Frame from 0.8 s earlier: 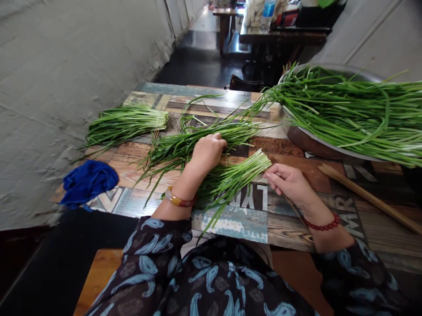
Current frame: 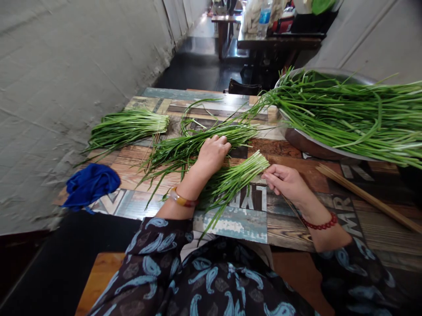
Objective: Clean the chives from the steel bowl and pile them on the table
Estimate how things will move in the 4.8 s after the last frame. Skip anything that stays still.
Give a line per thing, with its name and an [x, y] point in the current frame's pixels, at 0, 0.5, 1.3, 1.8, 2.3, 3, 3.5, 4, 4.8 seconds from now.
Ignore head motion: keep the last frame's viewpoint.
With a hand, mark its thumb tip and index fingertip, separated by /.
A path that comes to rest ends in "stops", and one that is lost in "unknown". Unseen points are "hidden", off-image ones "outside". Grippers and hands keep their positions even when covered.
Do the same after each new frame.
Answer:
single chive stalk: hidden hidden [246, 147] [240, 147] [245, 146] [237, 100] [237, 132] [248, 147] [251, 148]
left hand: [226, 150]/[226, 153] [228, 146]/[229, 150] [246, 151]/[244, 151] [235, 146]/[237, 144] [240, 144]/[242, 148] [246, 86]/[238, 91] [242, 136]/[239, 138] [251, 148]/[249, 152] [256, 153]/[253, 155]

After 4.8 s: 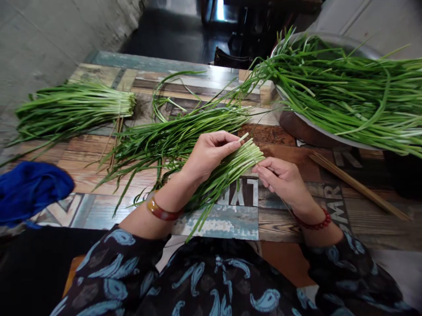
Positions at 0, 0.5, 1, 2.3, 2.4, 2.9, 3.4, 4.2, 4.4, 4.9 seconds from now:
bunch of skewered chives: [228, 173] [227, 172] [227, 172] hidden hidden hidden hidden outside outside hidden

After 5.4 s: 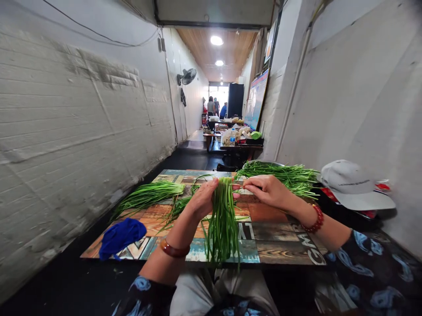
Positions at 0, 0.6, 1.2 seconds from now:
bunch of skewered chives: [222, 219] [228, 217] [232, 217]
left hand: [221, 179]/[235, 181] [227, 177]/[238, 176] [237, 178]/[248, 180]
right hand: [245, 187]/[241, 192] [244, 186]/[244, 192] [247, 187]/[249, 196]

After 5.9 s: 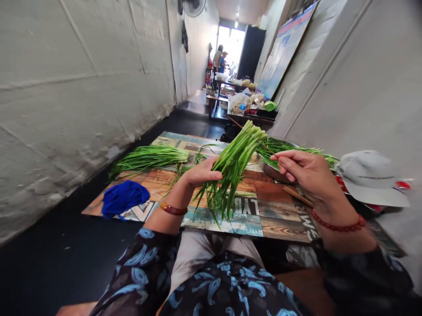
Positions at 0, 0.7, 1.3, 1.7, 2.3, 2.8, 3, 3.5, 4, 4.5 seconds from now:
bunch of skewered chives: [232, 164] [229, 184] [238, 197] [237, 194] [236, 192] stops
thin bamboo skewer: [272, 156] [257, 195] [262, 206] [258, 200] [254, 190] [251, 186] stops
left hand: [223, 179]/[235, 166] [216, 186]/[216, 183] [229, 178]/[230, 178] [239, 171]/[237, 173] [243, 168]/[242, 172] stops
right hand: [275, 157]/[270, 159] [257, 198]/[254, 199] [262, 217]/[259, 214] [261, 213]/[258, 207] [256, 198]/[252, 197] [252, 189]/[250, 193] stops

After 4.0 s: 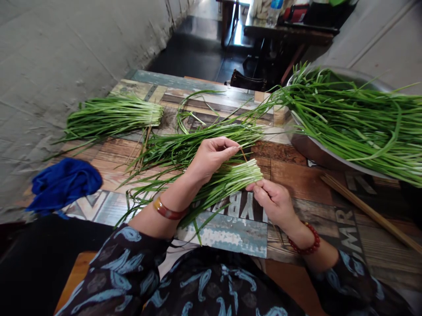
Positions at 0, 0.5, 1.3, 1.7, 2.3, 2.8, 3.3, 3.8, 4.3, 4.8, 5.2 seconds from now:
bunch of skewered chives: [228, 183] [227, 184] [226, 184] [226, 184] [227, 184] [222, 190] [229, 193] [225, 189] stops
thin bamboo skewer: [255, 180] [255, 180] [255, 181] [254, 180] [256, 180] [256, 198] [254, 198] [256, 191] [256, 186] stops
single chive stalk: [239, 147] [239, 148] [239, 149] [238, 151] [245, 156] hidden hidden hidden hidden hidden hidden
left hand: [243, 149]/[239, 152] [243, 148]/[241, 152] [244, 148]/[240, 154] [243, 150]/[241, 157] [249, 160]/[245, 167] [235, 152]/[235, 154] [252, 163]/[251, 165] [243, 153]/[236, 151] [242, 151]/[237, 155] stops
right hand: [255, 188]/[247, 192] [255, 187]/[247, 193] [255, 187]/[247, 192] [255, 187]/[246, 192] [255, 187]/[247, 192] [254, 202]/[250, 210] [255, 203]/[252, 213] [258, 196]/[251, 204] [256, 190]/[246, 196] stops

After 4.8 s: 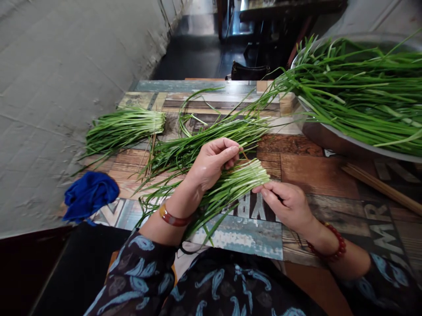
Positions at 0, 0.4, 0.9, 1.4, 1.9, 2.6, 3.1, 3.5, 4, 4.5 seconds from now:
left hand: [243, 149]/[239, 153] [243, 148]/[240, 154] [242, 150]/[240, 152] [244, 151]/[239, 153] [244, 154]/[239, 155] [244, 157]/[242, 159] [244, 156]/[241, 158] [241, 153]/[239, 153] [242, 154]/[241, 156] [245, 157]/[247, 159]

